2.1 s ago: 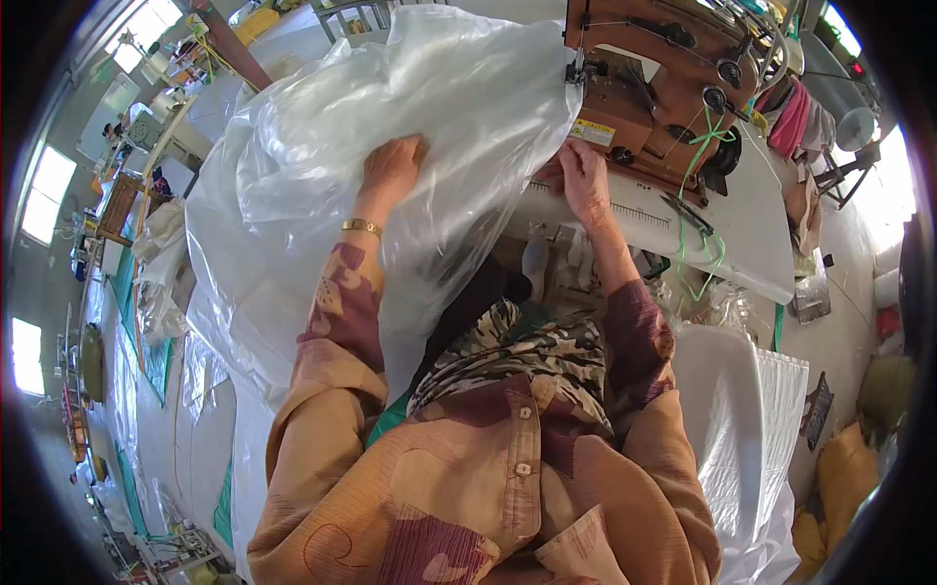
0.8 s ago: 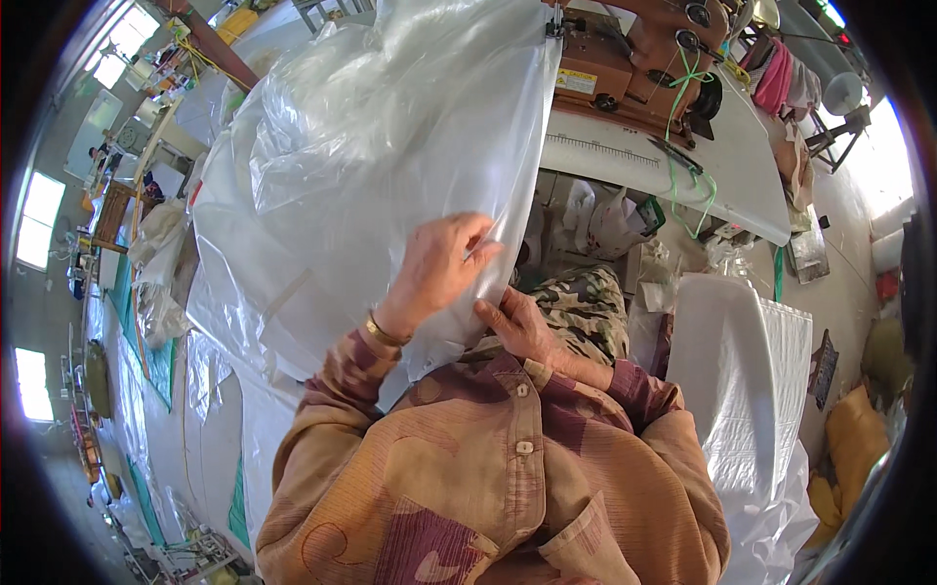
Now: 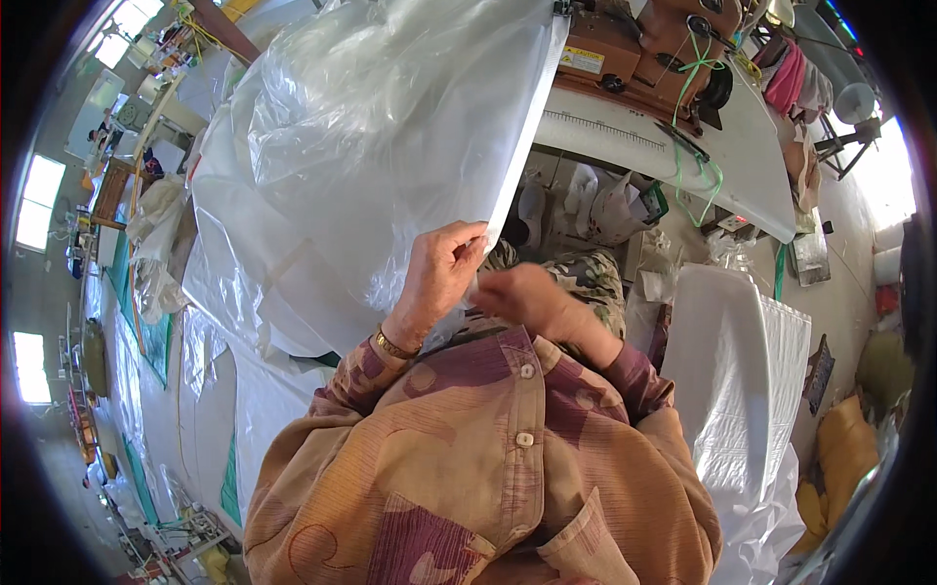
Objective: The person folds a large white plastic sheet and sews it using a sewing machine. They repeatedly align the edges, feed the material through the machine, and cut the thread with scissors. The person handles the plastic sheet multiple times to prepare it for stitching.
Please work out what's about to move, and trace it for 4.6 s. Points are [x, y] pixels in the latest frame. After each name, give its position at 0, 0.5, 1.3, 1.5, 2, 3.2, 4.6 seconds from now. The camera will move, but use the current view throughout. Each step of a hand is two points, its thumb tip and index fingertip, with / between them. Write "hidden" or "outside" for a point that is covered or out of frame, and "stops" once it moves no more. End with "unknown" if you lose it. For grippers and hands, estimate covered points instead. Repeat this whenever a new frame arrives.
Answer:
large white plastic sheet with clear liner: [366, 183] [372, 140] [400, 95] [404, 94] [394, 90] [348, 111] [368, 113]
black thread scissors: [684, 142] [684, 142] [684, 142] [684, 142] [684, 142] [642, 130] [607, 100]
left hand: [482, 243]/[483, 221] [488, 245]/[488, 213] [527, 160]/[535, 145] [535, 121]/[541, 107] [555, 41]/[550, 40] [529, 29]/[540, 22] [503, 33]/[500, 26]
right hand: [480, 289]/[482, 282] [507, 146]/[499, 157] [547, 65]/[554, 87] [551, 63]/[557, 89] [565, 60]/[557, 84] [652, 142]/[651, 127] [597, 108]/[611, 88]

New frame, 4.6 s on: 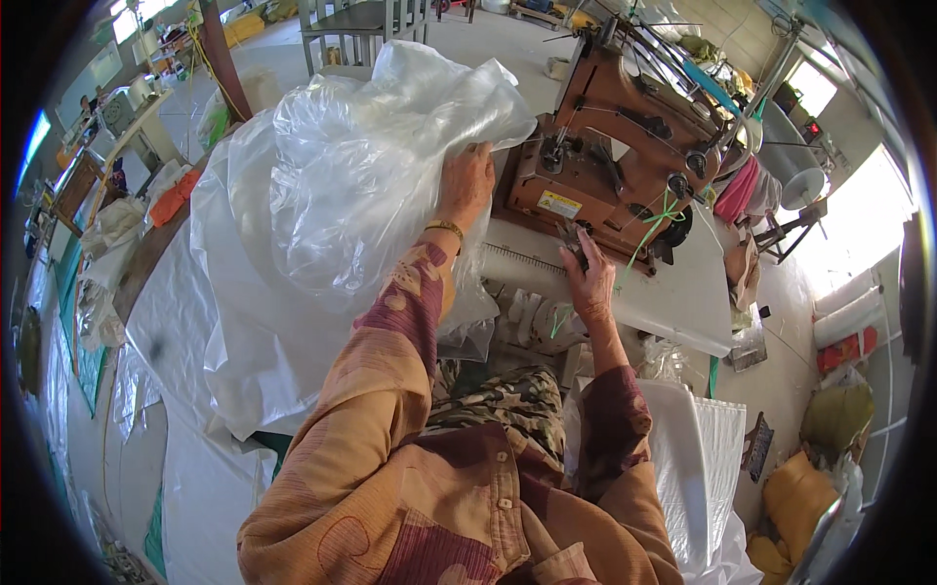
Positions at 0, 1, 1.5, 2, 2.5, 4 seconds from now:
large white plastic sheet with clear liner: [344, 219] [333, 220] [327, 222] [309, 267] [338, 293] [197, 329]
black thread scissors: [574, 243] [536, 139] [587, 251] hidden hidden hidden
left hand: [487, 159]/[487, 150] [477, 151]/[477, 138] [495, 160]/[492, 151] [429, 290]/[435, 263] [288, 430]/[254, 419] [46, 252]/[50, 230]
right hand: [563, 250]/[579, 228] [530, 149]/[540, 148] [580, 261]/[589, 235] [463, 234]/[464, 212] [460, 226]/[465, 203] [368, 255]/[364, 261]

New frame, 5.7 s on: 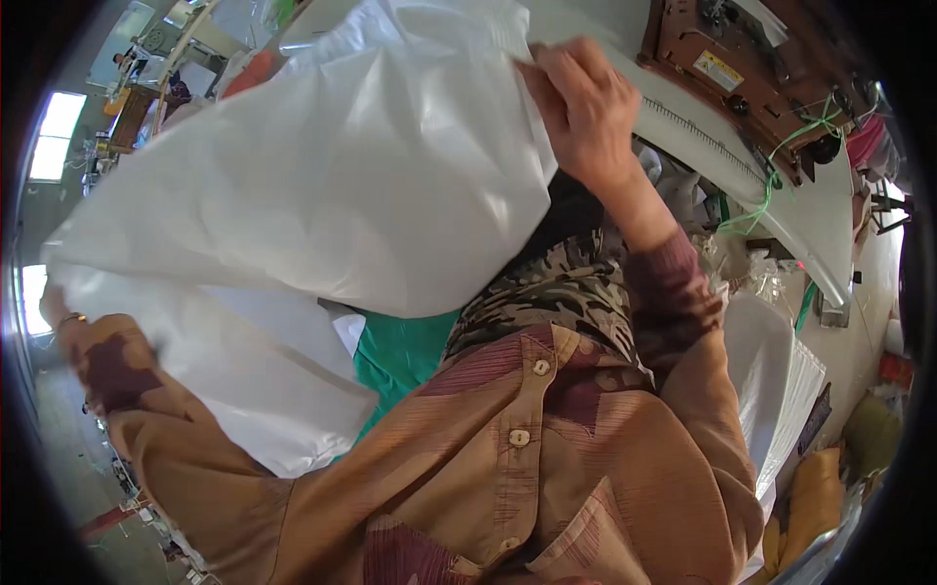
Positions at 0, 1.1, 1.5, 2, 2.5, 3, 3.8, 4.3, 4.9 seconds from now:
large white plastic sheet with clear liner: [322, 197] [373, 257] [367, 261] [378, 260] [393, 258] [358, 256] [375, 259] [379, 263] [466, 239]
left hand: [67, 292]/[65, 295] [484, 284]/[480, 273] [481, 307]/[478, 301] [392, 261]/[384, 260] [330, 132]/[333, 109] [574, 204]/[557, 192] [547, 261]/[564, 257] [530, 303]/[545, 306] [497, 284]/[521, 278]
right hand: [518, 77]/[530, 69] [528, 314]/[534, 286] [540, 247]/[523, 233] [601, 183]/[598, 179] [606, 181]/[610, 189] [685, 201]/[623, 184] [616, 252]/[616, 235] [598, 270]/[608, 271] [568, 250]/[565, 236]

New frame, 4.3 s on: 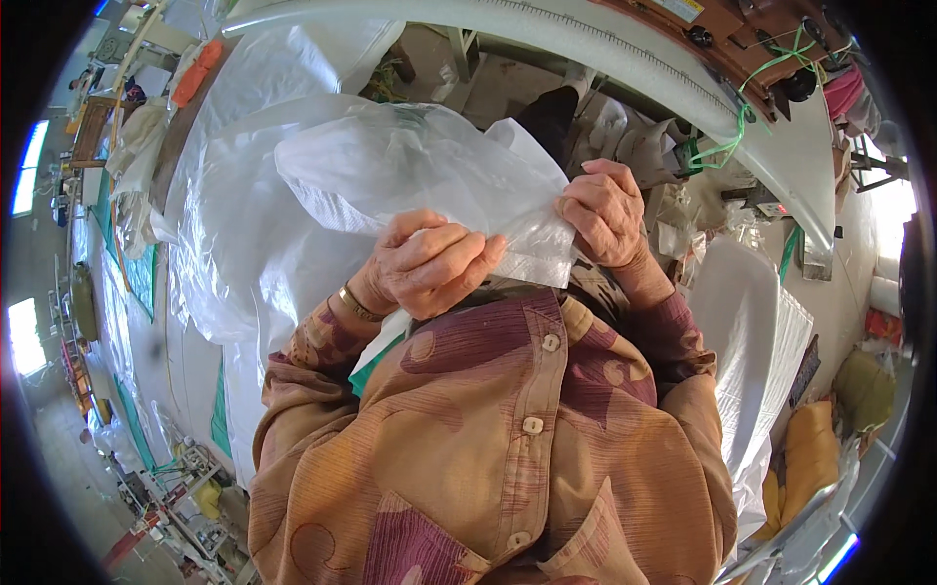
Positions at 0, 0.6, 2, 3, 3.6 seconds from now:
large white plastic sheet with clear liner: [315, 219] [400, 179] [557, 200] [536, 192] [546, 194]
white woven plastic sheet: [747, 336] [747, 336] [732, 373] [722, 365] [725, 359]
left hand: [482, 247]/[497, 247] [442, 227]/[466, 217] [655, 236]/[661, 232] [644, 232]/[646, 223] [659, 238]/[648, 230]
right hand: [557, 208]/[567, 206] [524, 192]/[519, 177] [706, 302]/[709, 305] [712, 302]/[717, 298] [773, 410]/[779, 398]

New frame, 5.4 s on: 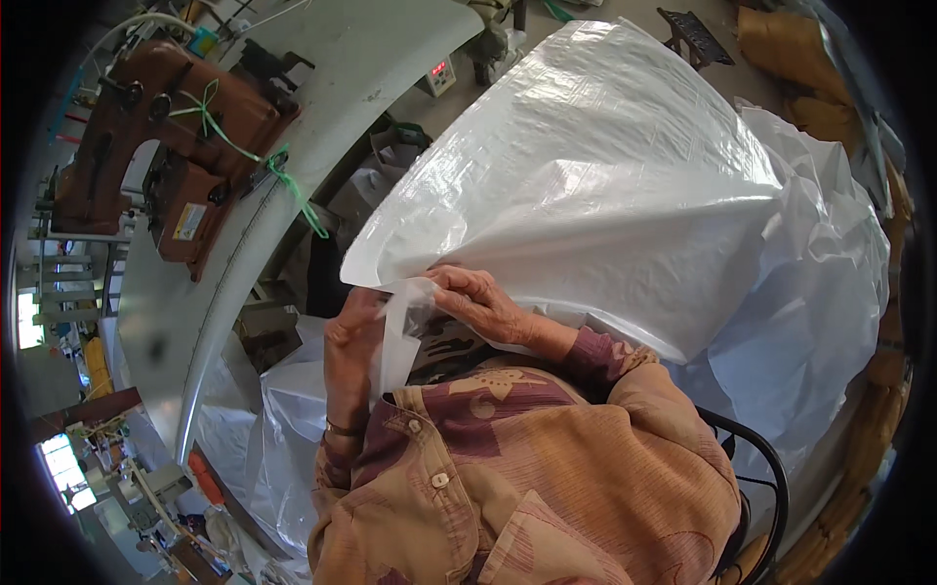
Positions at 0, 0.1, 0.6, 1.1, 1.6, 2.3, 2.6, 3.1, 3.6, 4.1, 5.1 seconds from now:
large white plastic sheet with clear liner: [286, 424] [286, 425] [287, 425] [281, 446] [249, 488] [286, 542] [272, 527] stops
white woven plastic sheet: [578, 197] [562, 209] [579, 199] [532, 235] [571, 192] [334, 322] [315, 331] [266, 334] [246, 290] [248, 301] [227, 343]
left hand: [394, 325]/[395, 297] [378, 321]/[379, 305] [402, 333]/[405, 325] [406, 356]/[407, 347] [299, 399]/[291, 388] [214, 468]/[195, 469] [211, 473]/[189, 479] [128, 508]/[115, 510] [209, 477]/[214, 476] [201, 471]/[209, 473] [205, 489]/[216, 490]
right hand: [435, 297]/[436, 302] [429, 317]/[427, 310] [483, 188]/[455, 167] [547, 99]/[549, 102] [441, 115]/[411, 99] [365, 179]/[351, 124] [487, 161]/[507, 159] [483, 155]/[471, 130] [425, 259]/[442, 258] [364, 195]/[364, 192] [325, 208]/[313, 230]

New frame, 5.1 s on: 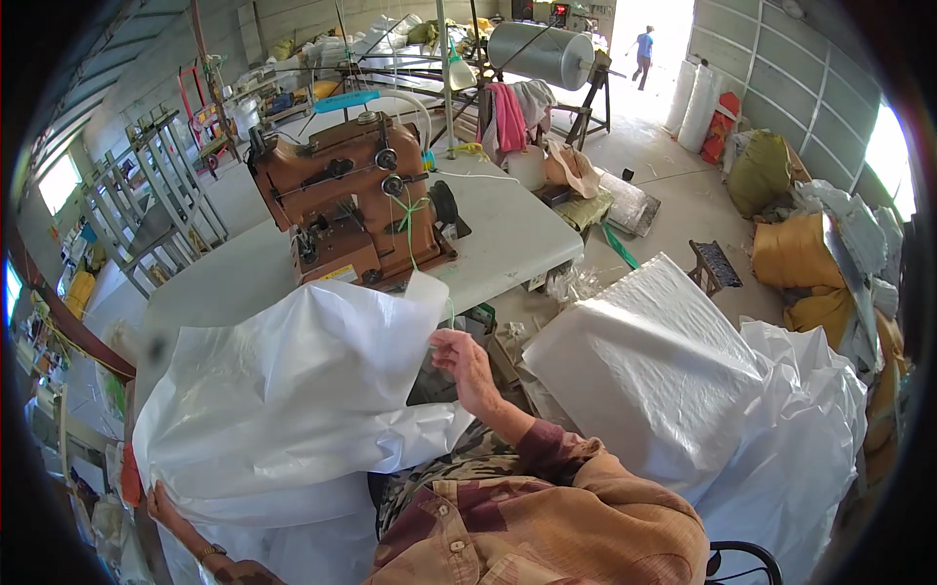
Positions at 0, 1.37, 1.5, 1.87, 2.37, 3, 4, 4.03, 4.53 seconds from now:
large white plastic sheet with clear liner: [293, 541] [293, 541] [293, 541] [293, 541] [293, 541] [274, 581] [265, 494] [267, 491] [265, 512]
white woven plastic sheet: [300, 388] [289, 407] [292, 410] [302, 389] [293, 414] [281, 420] [276, 387] [277, 385] [267, 388]
left hand: [157, 484]/[167, 494] [163, 497]/[165, 497] [163, 497]/[166, 498] [138, 506]/[141, 505] [158, 518]/[160, 518] unknown
right hand: [460, 331]/[437, 343] [369, 386]/[356, 375] [367, 387]/[357, 376] [426, 342]/[418, 355] [402, 349]/[413, 344] [346, 359]/[332, 332] [352, 376]/[336, 365] [357, 374]/[341, 363] [379, 300]/[378, 281]

